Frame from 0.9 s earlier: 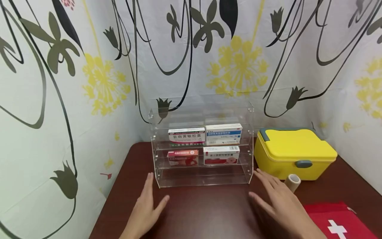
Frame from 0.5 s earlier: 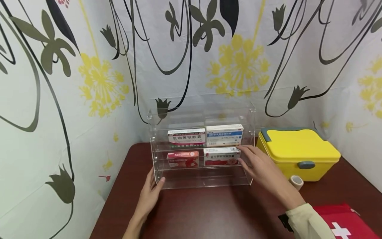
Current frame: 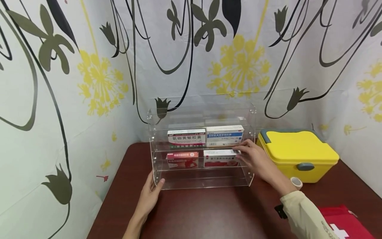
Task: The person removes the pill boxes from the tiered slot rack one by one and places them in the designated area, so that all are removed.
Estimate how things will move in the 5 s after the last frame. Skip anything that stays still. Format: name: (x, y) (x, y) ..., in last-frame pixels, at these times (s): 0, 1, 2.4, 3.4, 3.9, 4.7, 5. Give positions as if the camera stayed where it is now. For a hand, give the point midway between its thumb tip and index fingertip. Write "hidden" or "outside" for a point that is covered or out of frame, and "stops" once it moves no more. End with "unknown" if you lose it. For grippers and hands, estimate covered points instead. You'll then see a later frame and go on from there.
white and red pill box: (221, 158) (224, 150) (227, 189) (229, 204) stops
right hand: (238, 152) (244, 144) (245, 175) (245, 191) (243, 191) (244, 189) (237, 171)

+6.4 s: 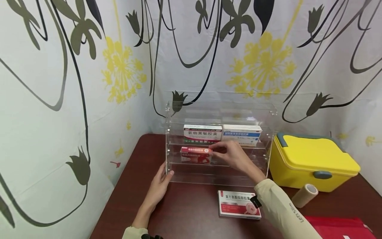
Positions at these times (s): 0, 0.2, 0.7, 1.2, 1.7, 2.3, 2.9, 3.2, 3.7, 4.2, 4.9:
small red pill box: (196, 155) (196, 155) (196, 149) (197, 144) (196, 165) (195, 200) stops
right hand: (213, 152) (213, 151) (213, 145) (216, 140) (217, 159) (213, 188) (212, 188) (210, 187) (210, 190) (215, 182) (264, 135)

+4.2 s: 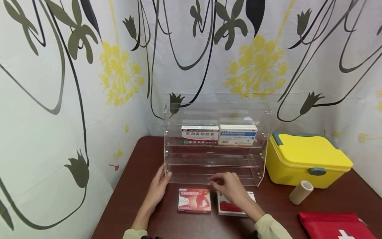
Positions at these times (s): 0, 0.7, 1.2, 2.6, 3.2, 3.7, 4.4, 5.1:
white and blue pill box: (237, 135) (237, 135) (238, 135) (238, 135) (245, 117) (244, 126) (245, 172) (247, 222)
right hand: (214, 181) (260, 134) (257, 130) (257, 127) (267, 111) (269, 120) (267, 164) (266, 205)

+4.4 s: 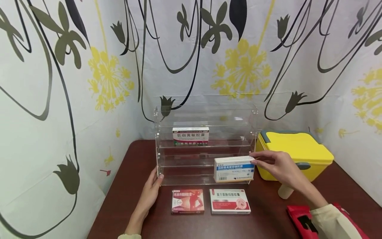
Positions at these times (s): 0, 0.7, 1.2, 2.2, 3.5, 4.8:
white and blue pill box: (234, 169) (238, 217) (238, 229) stops
white, magenta and green pill box: (191, 136) (191, 136) (191, 136) (191, 136) (191, 136) (190, 123)
right hand: (255, 160) (255, 200) (254, 214) (254, 218) (210, 129) (211, 116)

